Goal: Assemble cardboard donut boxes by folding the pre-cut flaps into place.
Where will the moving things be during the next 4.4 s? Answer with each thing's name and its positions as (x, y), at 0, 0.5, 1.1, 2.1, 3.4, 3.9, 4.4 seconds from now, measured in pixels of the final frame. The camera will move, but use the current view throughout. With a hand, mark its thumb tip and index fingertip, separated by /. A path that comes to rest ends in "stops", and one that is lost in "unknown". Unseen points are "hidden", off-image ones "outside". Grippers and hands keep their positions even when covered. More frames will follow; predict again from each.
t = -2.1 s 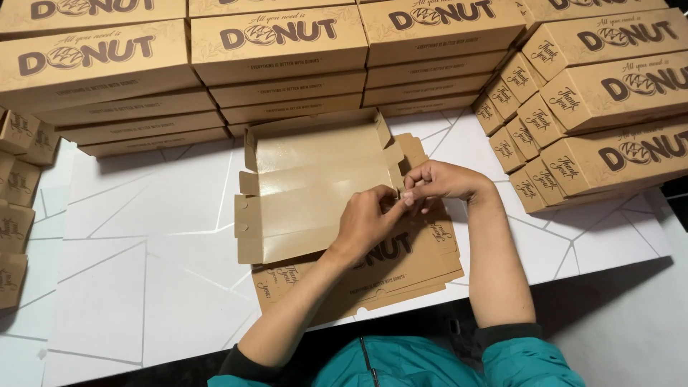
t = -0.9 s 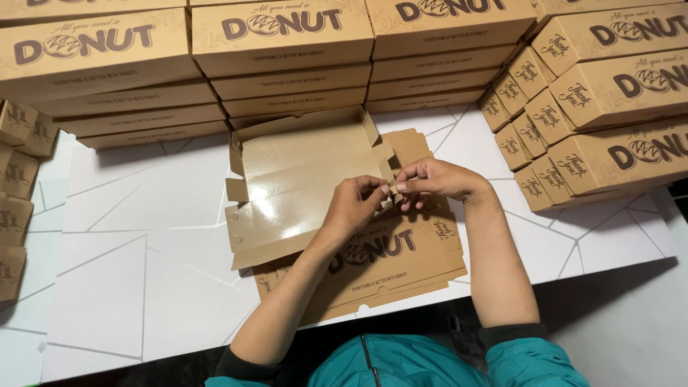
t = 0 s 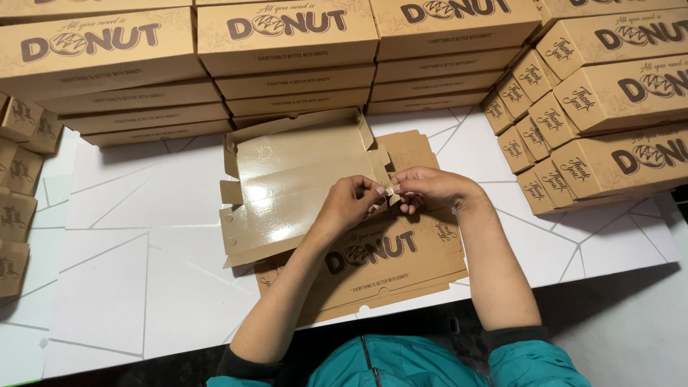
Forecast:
brown cardboard donut box: (304, 183) (304, 183) (305, 184) (309, 184) (326, 197) (333, 193) (355, 187)
left hand: (382, 191)/(381, 192) (385, 192)/(383, 191) (384, 201)/(382, 190) (395, 215)/(390, 208) (284, 265)/(242, 252) (283, 248)/(272, 237) (294, 249)/(297, 247)
right hand: (394, 191)/(388, 199) (394, 194)/(389, 203) (394, 194)/(393, 198) (390, 197)/(386, 186) (310, 281)/(301, 254) (297, 262)/(296, 257) (299, 240)/(305, 245)

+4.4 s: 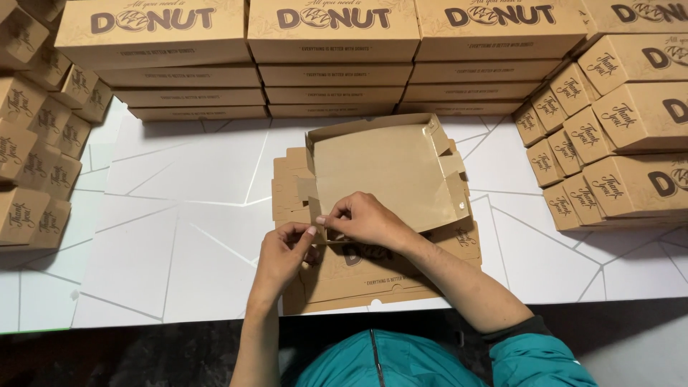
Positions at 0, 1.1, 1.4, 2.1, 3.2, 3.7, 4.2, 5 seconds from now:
left hand: (317, 232)/(319, 232) (315, 224)/(318, 224) (321, 227)/(321, 225) (316, 230)/(314, 228) (326, 231)/(322, 226) (327, 232)/(324, 225) (325, 231)/(328, 226) (327, 209)/(310, 208)
right hand: (323, 222)/(328, 229) (331, 229)/(322, 218) (333, 232)/(323, 221) (325, 236)/(316, 215) (329, 229)/(329, 230) (333, 228)/(330, 230) (333, 225)/(329, 226) (338, 222)/(330, 219)

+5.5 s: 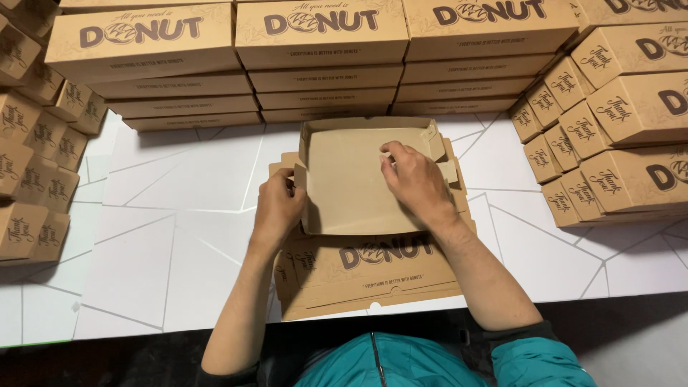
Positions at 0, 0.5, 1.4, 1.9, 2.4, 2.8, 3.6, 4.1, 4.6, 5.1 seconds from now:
brown cardboard donut box: (369, 177) (363, 172) (366, 172) (365, 170) (365, 171) (383, 167) (398, 170) (399, 173) stops
left hand: (298, 191)/(295, 174) (293, 178)/(285, 157) (300, 170)/(301, 161) (292, 164)/(299, 157) (299, 188)/(301, 161) (311, 187)/(324, 162) (327, 183)/(316, 161) (330, 205)/(323, 201) (327, 182)/(321, 181) (327, 179)/(324, 179)
right hand: (385, 162)/(383, 154) (445, 157)/(447, 156) (429, 165)/(429, 153) (421, 165)/(418, 156) (393, 169)/(391, 162) (328, 162)/(322, 149) (338, 172)/(329, 165) (340, 182)/(334, 159) (321, 216)/(344, 212) (328, 209)/(350, 201)

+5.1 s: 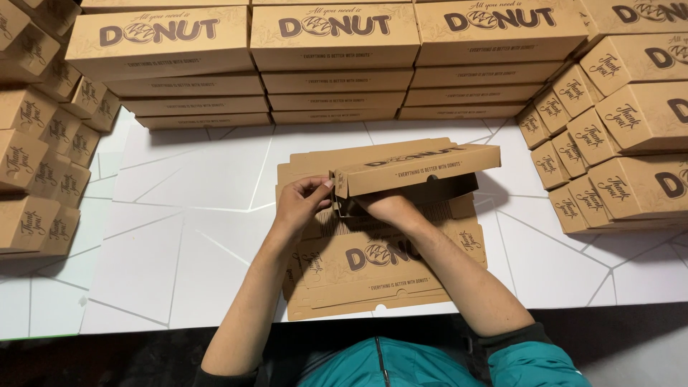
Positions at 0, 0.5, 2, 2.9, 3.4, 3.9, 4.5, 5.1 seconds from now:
brown cardboard donut box: (411, 177) (411, 175) (411, 168) stops
left hand: (335, 182)/(332, 181) (340, 185)/(332, 183) (344, 187)/(340, 180) (348, 190)/(339, 178) (342, 186)/(337, 177) (340, 186)/(332, 182) (342, 188)/(333, 184) (346, 188)/(335, 183)
right hand: (337, 211)/(357, 204) (341, 205)/(361, 200) (349, 191)/(358, 181) (337, 187)/(348, 175) (337, 187)/(347, 175) (339, 180)/(344, 169) (345, 173)/(346, 171) (397, 194)/(384, 197)

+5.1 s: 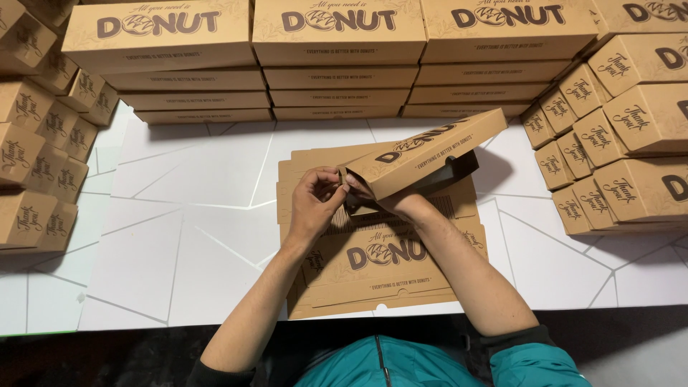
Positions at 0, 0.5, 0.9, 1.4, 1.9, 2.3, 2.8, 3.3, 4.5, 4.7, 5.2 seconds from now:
brown cardboard donut box: (417, 162) (418, 162) (415, 165) (421, 165) (421, 167) (410, 168) (359, 165) (348, 164) (349, 156) stops
left hand: (349, 186)/(339, 181) (346, 184)/(337, 179) (340, 184)/(333, 183) (336, 182)/(339, 176) (349, 186)/(345, 178) (341, 193)/(326, 160) (280, 187)/(288, 173) (274, 187)/(277, 172) (424, 185)/(414, 171) (430, 190)/(421, 175) (425, 188)/(411, 177)
right hand: (400, 193)/(387, 196) (411, 197)/(393, 201) (413, 197)/(393, 202) (393, 174)/(369, 177) (384, 165)/(361, 163) (362, 217)/(374, 219) (381, 159)/(374, 145) (416, 149)/(412, 144) (420, 142)/(418, 148) (421, 137)/(420, 147) (407, 146)/(409, 149)

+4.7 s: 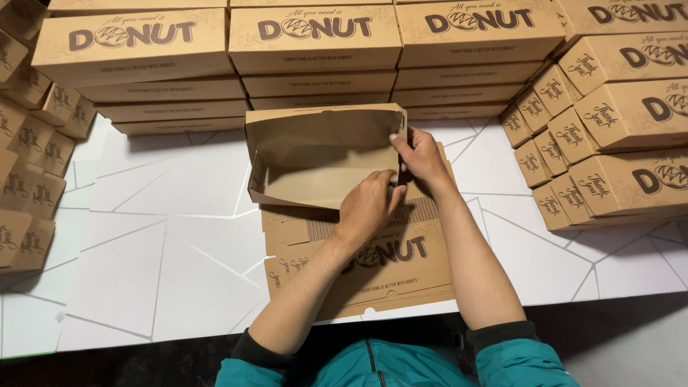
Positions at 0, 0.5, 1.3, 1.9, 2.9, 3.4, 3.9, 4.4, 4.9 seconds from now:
brown cardboard donut box: (325, 157) (320, 159) (303, 172) (304, 174) (307, 172) (307, 174) (309, 177) (306, 173) (339, 171)
left hand: (401, 190)/(393, 176) (397, 188)/(383, 178) (373, 178)/(369, 173) (363, 183)/(358, 182) (372, 186)/(367, 179) (372, 184)/(368, 181) (381, 190)/(367, 200) (380, 184)/(368, 176) (312, 183)/(303, 162)
right hand: (393, 139)/(393, 148) (378, 148)/(381, 151) (367, 159)/(380, 170) (371, 173)/(379, 172) (366, 161)/(372, 176) (369, 165)/(375, 176) (371, 168)/(373, 165) (373, 167)/(376, 164) (398, 161)/(393, 160)

